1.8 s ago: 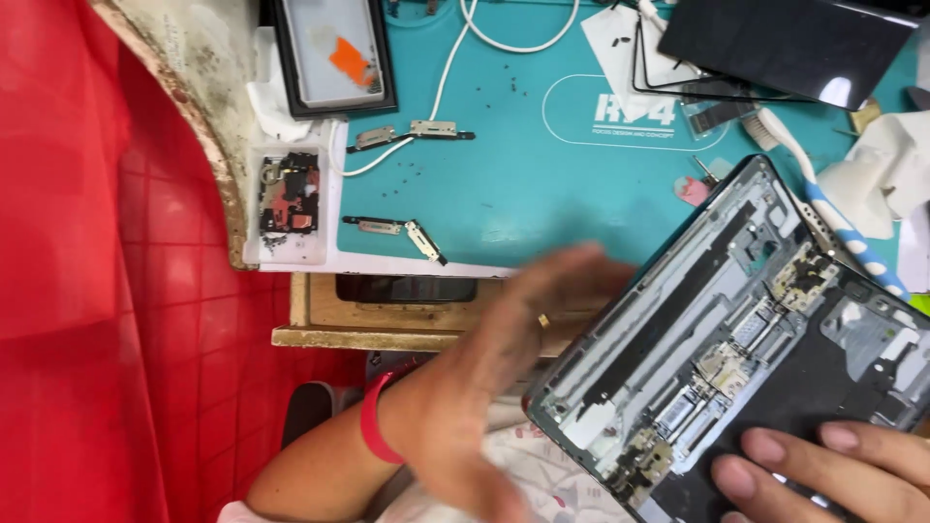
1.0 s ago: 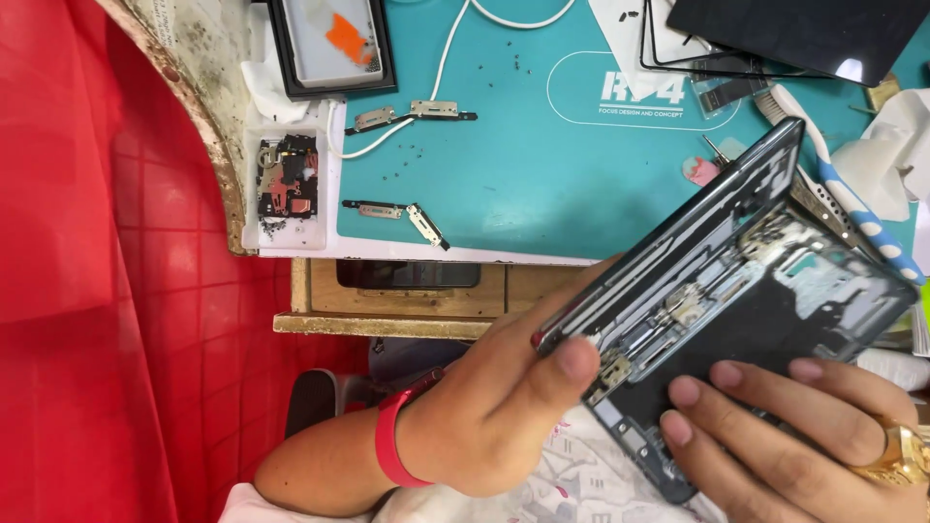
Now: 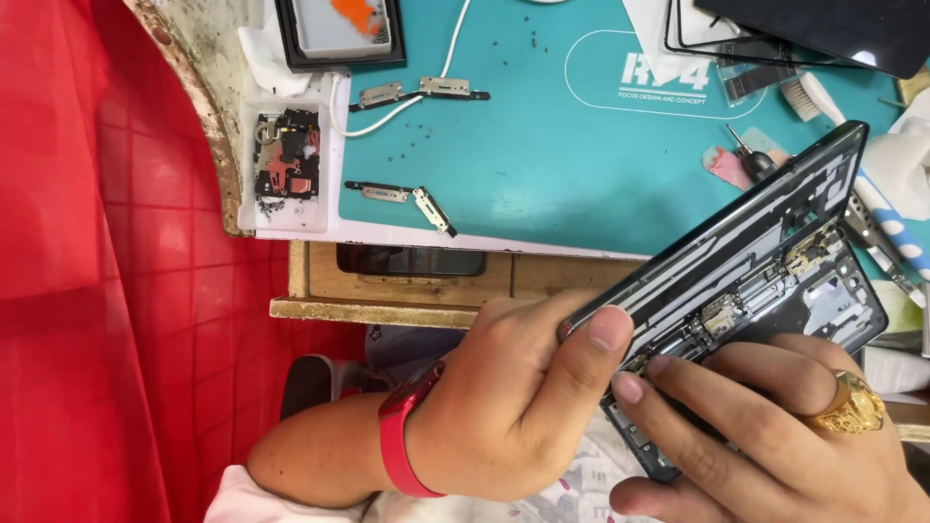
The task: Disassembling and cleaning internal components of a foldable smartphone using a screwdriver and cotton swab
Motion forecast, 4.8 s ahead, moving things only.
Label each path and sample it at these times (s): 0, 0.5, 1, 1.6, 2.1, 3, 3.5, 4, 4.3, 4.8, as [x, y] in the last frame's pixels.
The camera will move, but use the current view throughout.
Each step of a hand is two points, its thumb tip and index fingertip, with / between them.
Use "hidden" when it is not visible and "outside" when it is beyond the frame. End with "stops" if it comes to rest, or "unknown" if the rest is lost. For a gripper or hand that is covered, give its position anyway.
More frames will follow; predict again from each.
foldable phone frame: [724, 308] [718, 303] [654, 238] [612, 194] [606, 192] [620, 186] [622, 180] [606, 186] [598, 194] [595, 199]
black precision screwdriver: [756, 163] [756, 163] [756, 163] [772, 194] [827, 211] [573, 204] [569, 212] [555, 170] [556, 169] [547, 174]
left hand: [610, 322]/[580, 372] [604, 314]/[581, 370] [571, 189]/[595, 198] [528, 139]/[535, 98] [530, 233]/[520, 99] [559, 288]/[512, 213] [561, 289]/[519, 201] [535, 259]/[525, 214] stops
right hand: [621, 507]/[629, 383] [617, 482]/[624, 382] [928, 247]/outside [796, 227]/[803, 202] [911, 234]/[846, 254] [640, 199]/[665, 192] [638, 213]/[645, 205] [548, 165]/[602, 159] [562, 176]/[680, 183] [610, 193]/[529, 173]

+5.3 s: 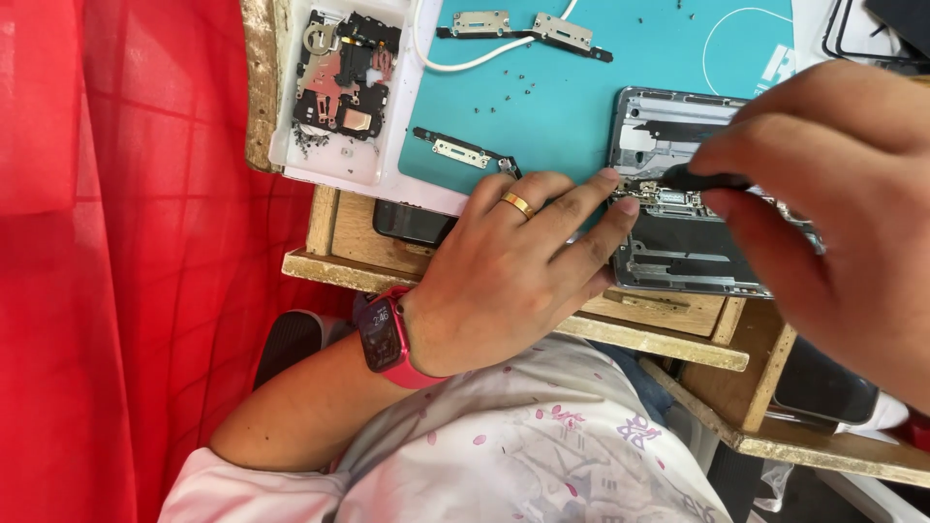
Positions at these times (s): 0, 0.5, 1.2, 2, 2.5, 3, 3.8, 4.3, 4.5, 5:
foldable phone frame: [697, 198] [717, 196] [717, 196] [710, 190] [718, 195] [726, 200] [805, 210] [764, 179] [742, 176] [766, 190]
black precision screwdriver: [705, 180] [862, 52] [901, 21] outside outside stops
left hand: [616, 267]/[628, 206] [670, 41]/[714, 7] unknown
right hand: [716, 172]/[701, 165] [836, 45]/[875, 22] [868, 5]/outside outside unknown

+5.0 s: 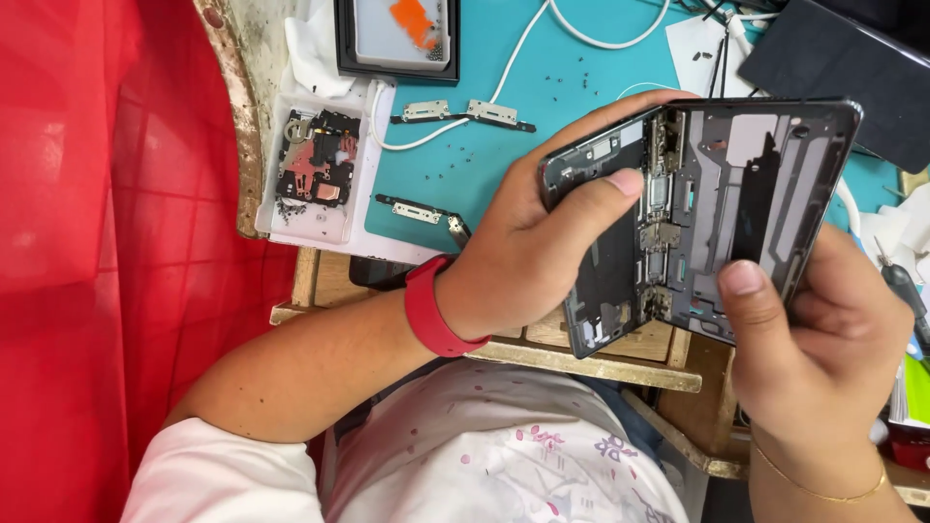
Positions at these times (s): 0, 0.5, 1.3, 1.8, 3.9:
foldable phone frame: [671, 230] [699, 263] [714, 257] [605, 273] [605, 366]
blue and white toothbrush: [850, 215] [850, 215] [850, 215] [850, 215] [740, 359]
left hand: [636, 171]/[679, 95] [662, 242]/[709, 108] [697, 284]/[698, 155] [615, 308]/[619, 294] [567, 418]/[510, 449]
right hand: [740, 263]/[743, 239] [788, 268]/[753, 197] [795, 256]/[770, 165] [745, 323]/[722, 253] [871, 393]/[810, 344]

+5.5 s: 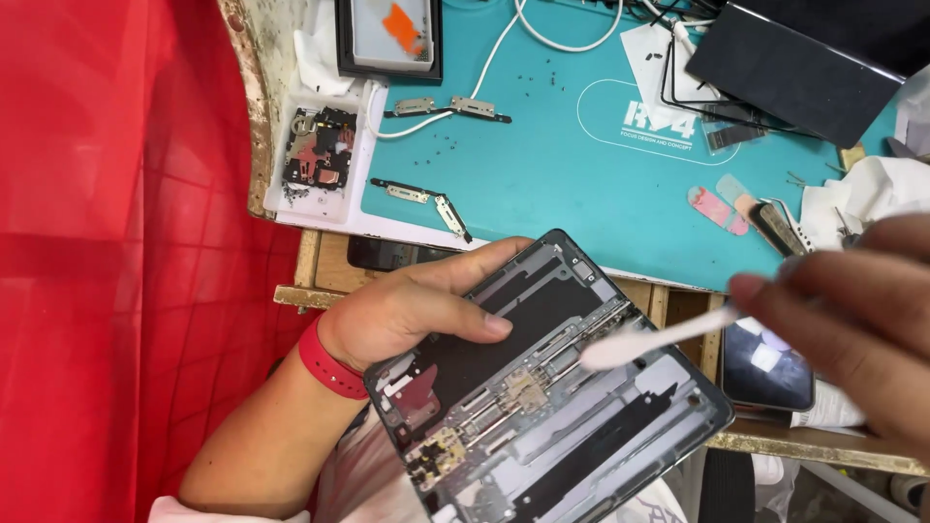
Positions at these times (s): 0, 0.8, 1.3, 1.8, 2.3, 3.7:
foldable phone frame: [538, 395] [500, 387] [540, 393] [597, 358] [602, 344] [549, 398]
blue and white toothbrush: [712, 320] [797, 324] outside [756, 300] [770, 266] [740, 334]
left hand: [499, 326]/[556, 258] [478, 333]/[509, 259] [512, 343]/[522, 256] [568, 329]/[582, 255] [565, 365]/[595, 285] [522, 332]/[572, 284]
right hand: [802, 305]/[761, 282] [828, 317]/[809, 323] outside [877, 283]/[781, 275] [768, 289]/[768, 300] [848, 322]/[771, 275]

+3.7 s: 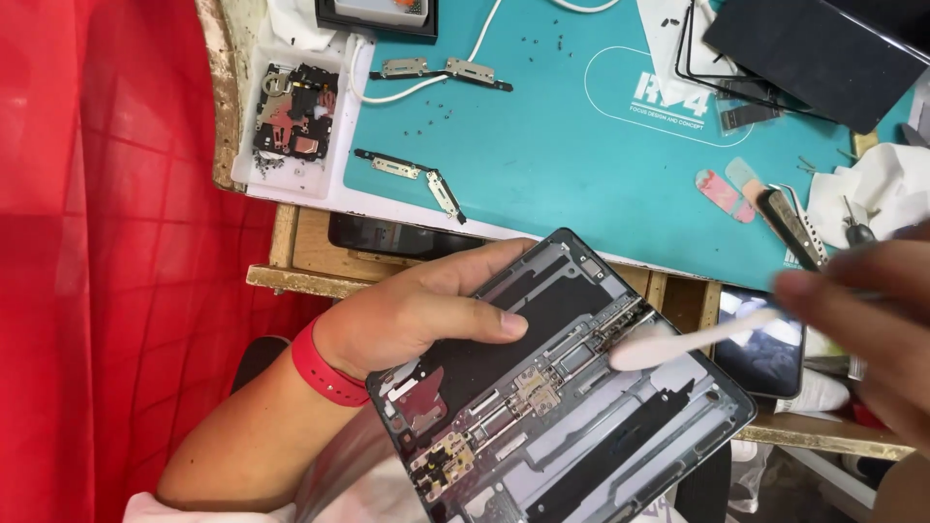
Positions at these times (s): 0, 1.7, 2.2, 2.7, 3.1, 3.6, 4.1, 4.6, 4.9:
foldable phone frame: [545, 392] [541, 383] [560, 369] [556, 297] [581, 293] [604, 300] [599, 312] [710, 399] [708, 352]
blue and white toothbrush: [741, 324] [773, 261] [749, 279] [723, 299] [701, 316] [705, 328] [705, 325] [754, 250] [714, 179]
left hand: [519, 322]/[572, 269] [517, 317]/[562, 277] [534, 313]/[572, 253] [512, 278]/[540, 220] [511, 271]/[523, 196] [538, 314]/[530, 246] [544, 316]/[533, 235] [667, 462]/[710, 453] [759, 495]/[716, 360]
right hand: [847, 312]/[775, 263] [847, 307]/[796, 245] unknown

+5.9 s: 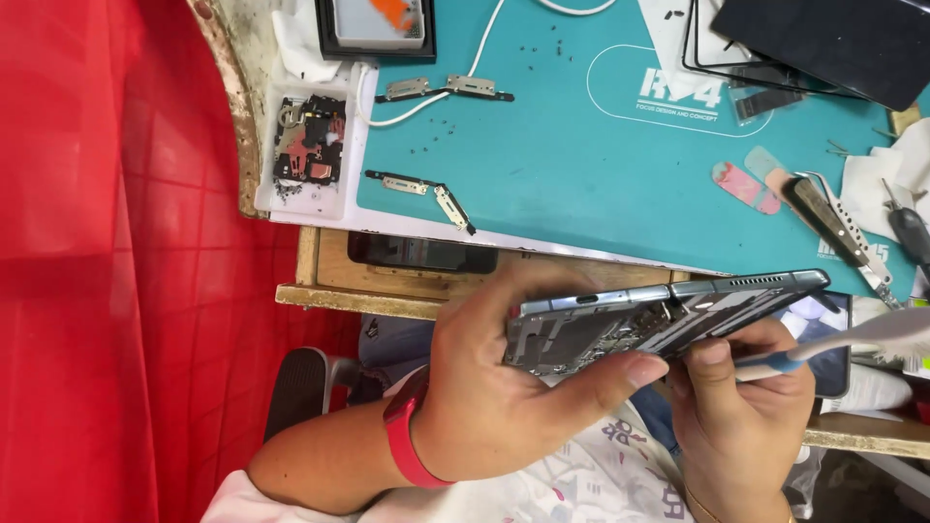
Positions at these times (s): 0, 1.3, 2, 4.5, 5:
foldable phone frame: [654, 323] [637, 329] [608, 334] [555, 419] [554, 415]
blue and white toothbrush: [814, 349] [792, 435] [775, 414] hidden [882, 302]
left hand: [642, 362]/[594, 285] [577, 297]/[578, 246] [588, 292]/[566, 246] [595, 359]/[569, 322] [595, 358]/[605, 288]
right hand: [707, 343]/[719, 347] [689, 389]/[722, 403] [666, 411]/[692, 408] unknown

